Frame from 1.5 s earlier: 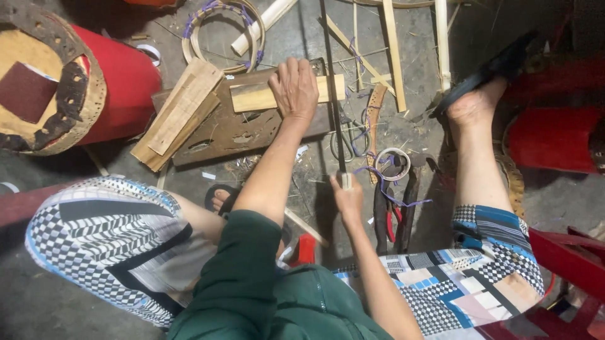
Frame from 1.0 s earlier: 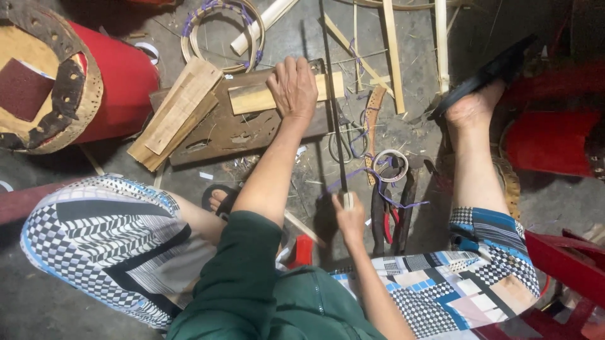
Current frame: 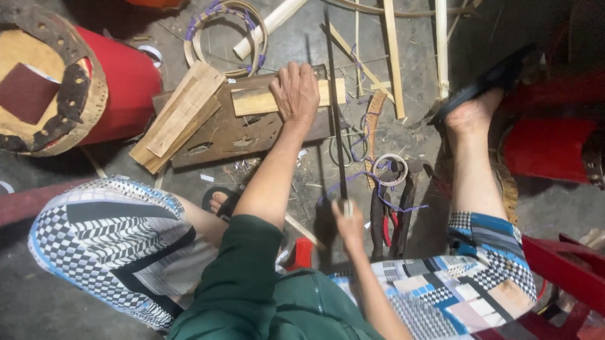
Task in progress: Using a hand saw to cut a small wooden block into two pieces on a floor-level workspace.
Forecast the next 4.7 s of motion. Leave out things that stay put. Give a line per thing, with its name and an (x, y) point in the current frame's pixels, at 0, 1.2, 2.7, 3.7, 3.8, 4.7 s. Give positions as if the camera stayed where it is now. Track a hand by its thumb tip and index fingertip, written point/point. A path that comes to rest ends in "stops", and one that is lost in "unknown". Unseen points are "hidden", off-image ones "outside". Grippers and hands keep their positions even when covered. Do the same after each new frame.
hand saw: (338, 134) (340, 132) (341, 144) (338, 106) (340, 138) (340, 130)
right hand: (331, 202)/(337, 204) (335, 201)/(338, 207) (334, 213)/(346, 211) (332, 172)/(338, 173) (332, 205)/(336, 209) (333, 195)/(337, 203)

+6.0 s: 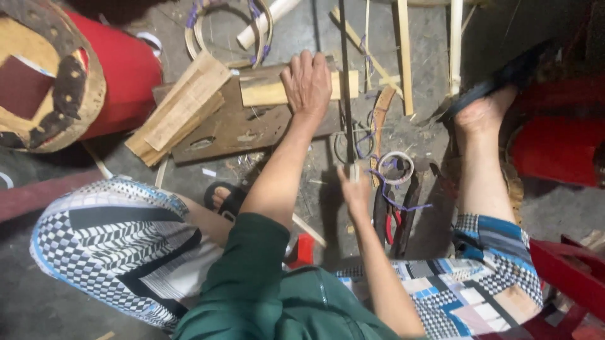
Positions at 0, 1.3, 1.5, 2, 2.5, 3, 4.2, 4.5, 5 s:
hand saw: (347, 97) (348, 140) (348, 99) (348, 122) (347, 139) (348, 101) (347, 142) (350, 146) (352, 145)
left hand: (323, 65)/(320, 62) (324, 65)/(320, 63) (325, 64)/(320, 61) (325, 62)/(321, 60) (324, 63)/(320, 62) (324, 64)/(321, 66) (306, 100)/(305, 68) stops
right hand: (339, 166)/(342, 173) (337, 210)/(344, 212) (338, 165)/(344, 167) (337, 189)/(343, 192) (336, 206)/(342, 212) (338, 172)/(340, 182) (338, 198)/(340, 198) (341, 202)/(342, 202) (341, 205)/(342, 206)

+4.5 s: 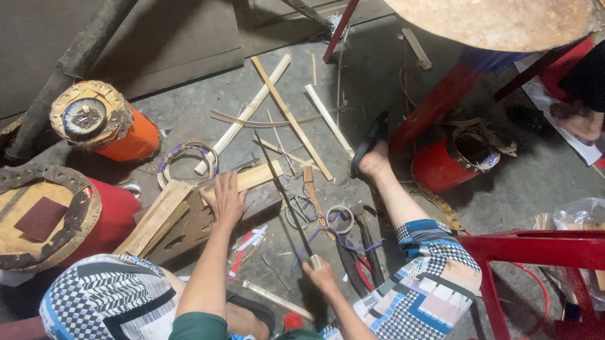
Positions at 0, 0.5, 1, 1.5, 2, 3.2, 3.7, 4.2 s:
hand saw: (293, 213) (293, 211) (292, 211) (291, 211) (290, 207) (290, 213) (284, 196) (280, 184)
left hand: (247, 190)/(234, 169) (245, 190)/(236, 171) (243, 192)/(235, 174) (246, 192)/(233, 171) (243, 190)/(234, 172) (254, 165)/(248, 170) (249, 162)/(247, 167) (248, 163)/(248, 165)
right hand: (305, 263)/(307, 265) (304, 264)/(306, 266) (301, 263)/(310, 256) (296, 263)/(312, 258) (303, 262)/(310, 261) (301, 270)/(308, 264) (298, 250)/(301, 247) (295, 236)/(297, 237)

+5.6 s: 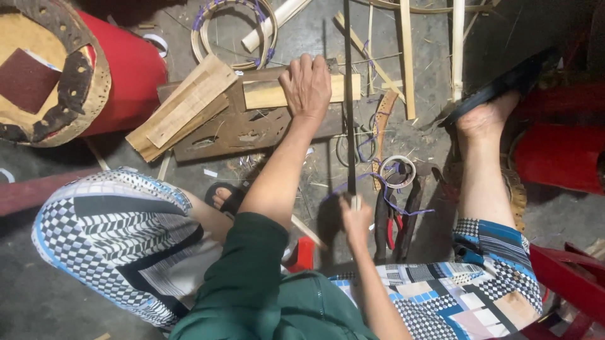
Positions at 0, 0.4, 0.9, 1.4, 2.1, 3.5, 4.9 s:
hand saw: (350, 126) (351, 117) (351, 105) (351, 113) (351, 114) (352, 134) (348, 103)
right hand: (342, 199)/(345, 203) (339, 191)/(340, 191) (342, 180)/(349, 168) (343, 176)/(346, 175) (344, 182)/(347, 180) (341, 206)/(344, 198) (340, 168)/(347, 177)

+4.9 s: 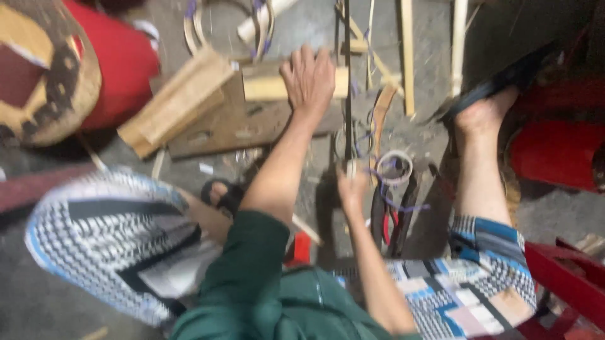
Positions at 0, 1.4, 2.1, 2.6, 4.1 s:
hand saw: (348, 96) (381, 124) (400, 179) stops
pale wooden block: (296, 86) (333, 185) (351, 160) (359, 167) (363, 145)
stack of wooden slats: (178, 101) (178, 101) (178, 101) (182, 97) (259, 81)
left hand: (325, 62)/(323, 57) (307, 133)/(344, 114) (253, 96)/(230, 53) (213, 120)/(175, 80) (282, 88)/(256, 62)
right hand: (338, 162)/(345, 172) (340, 183)/(373, 171) (327, 201)/(334, 171) (360, 193)/(341, 170) (328, 177)/(349, 152)

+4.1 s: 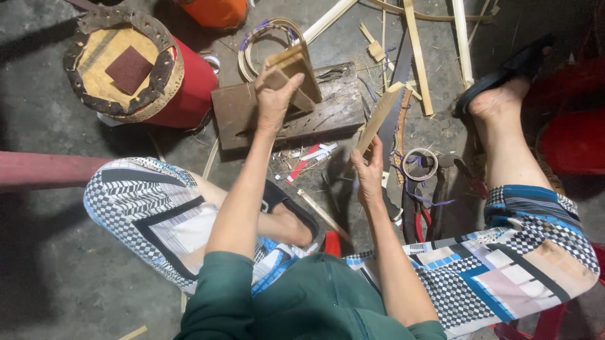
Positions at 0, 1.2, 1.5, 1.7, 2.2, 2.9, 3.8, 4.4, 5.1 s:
pale wooden block: (378, 120) (332, 90) (336, 91) (340, 97) (328, 97) (327, 102) (310, 96) (303, 97) (262, 102)
stack of wooden slats: (291, 76) (326, 70) (330, 73) (333, 81) (322, 80) (317, 91) (328, 100) (319, 97) (273, 107)
left hand: (308, 74)/(289, 56) (358, 104)/(322, 74) (360, 104)/(322, 75) (348, 112)/(321, 79) (335, 107)/(311, 84) (333, 115)/(309, 93) (302, 83)/(307, 87) (302, 96)/(302, 88) (263, 104)/(258, 79)
right hand: (350, 148)/(368, 131) (324, 114)/(346, 76) (321, 112)/(343, 83) (323, 115)/(342, 91) (314, 127)/(341, 88) (307, 140)/(341, 91) (418, 104)/(390, 83) (334, 155)/(334, 144) (458, 186)/(451, 187)

